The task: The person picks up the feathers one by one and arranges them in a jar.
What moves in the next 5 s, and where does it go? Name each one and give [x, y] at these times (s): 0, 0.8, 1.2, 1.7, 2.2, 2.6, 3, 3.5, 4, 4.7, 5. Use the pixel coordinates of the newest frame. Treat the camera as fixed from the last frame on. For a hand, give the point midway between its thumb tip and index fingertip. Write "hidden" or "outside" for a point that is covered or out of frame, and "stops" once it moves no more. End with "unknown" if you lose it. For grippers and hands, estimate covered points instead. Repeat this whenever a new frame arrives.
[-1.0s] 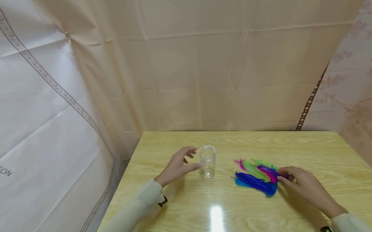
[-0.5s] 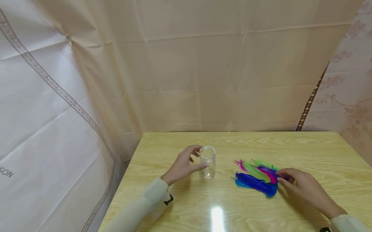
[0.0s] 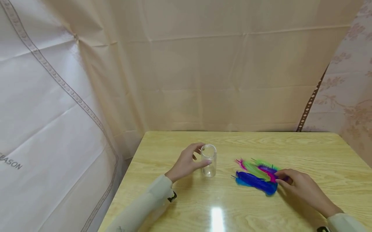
right hand: [275, 179] [273, 180] [268, 183] [268, 189] [270, 188] [267, 193] [269, 189] [270, 181] [270, 175] [270, 171] [271, 167]

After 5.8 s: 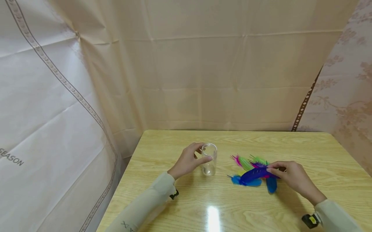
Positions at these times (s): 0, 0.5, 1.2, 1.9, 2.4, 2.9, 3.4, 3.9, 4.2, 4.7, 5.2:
dark blue feather: [254, 174] [254, 171] [251, 164] [248, 159] [246, 156] [244, 151] [241, 145] [235, 138] [230, 136] [225, 138] [219, 144]
right hand: [267, 167] [266, 164] [265, 158] [262, 154] [260, 150] [259, 145] [257, 139] [252, 132] [247, 130] [240, 132] [232, 137]

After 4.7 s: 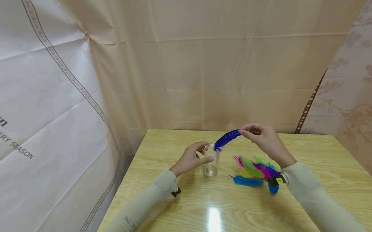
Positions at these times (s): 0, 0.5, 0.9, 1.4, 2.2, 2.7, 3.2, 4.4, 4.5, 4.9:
dark blue feather: [227, 137] [220, 143] [214, 150] [212, 155] [213, 164] stops
right hand: [242, 132] [233, 137] [226, 144] [219, 147] [229, 150] [245, 155] [263, 160] [286, 171] [287, 170] [282, 175]

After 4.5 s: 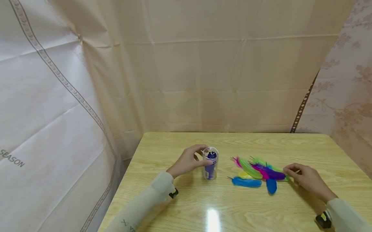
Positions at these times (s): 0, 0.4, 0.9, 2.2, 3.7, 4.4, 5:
purple feather: [271, 173] [270, 172] [269, 171] [269, 168] [269, 163] [263, 159] [256, 155]
right hand: [283, 169] [279, 175] [280, 173] [282, 165] [279, 157] [273, 152] [267, 148]

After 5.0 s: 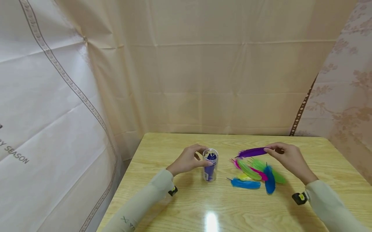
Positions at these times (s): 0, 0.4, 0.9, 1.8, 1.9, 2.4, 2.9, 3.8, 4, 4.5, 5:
purple feather: [253, 152] [249, 150] [246, 148] [240, 144] [239, 144] [234, 145] [229, 145] [222, 148] [220, 149] [212, 155] [210, 163]
right hand: [266, 149] [263, 147] [260, 145] [254, 141] [254, 141] [248, 142] [243, 142] [233, 145] [231, 146] [221, 151] [213, 155]

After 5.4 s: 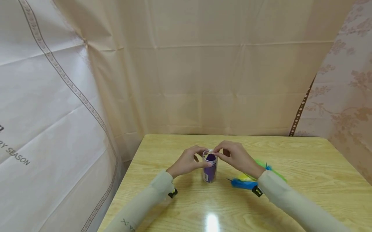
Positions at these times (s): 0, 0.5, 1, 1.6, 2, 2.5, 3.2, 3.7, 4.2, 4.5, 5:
light green feather: [248, 171] [248, 171] [248, 171] [248, 171] [248, 171] [249, 171] [248, 167] [250, 165] [251, 163] [252, 162] [253, 157]
right hand: [216, 154] [230, 156] [246, 162] [256, 170] [258, 175] [258, 177] [258, 172] [260, 169] [262, 167] [263, 163] [264, 156]

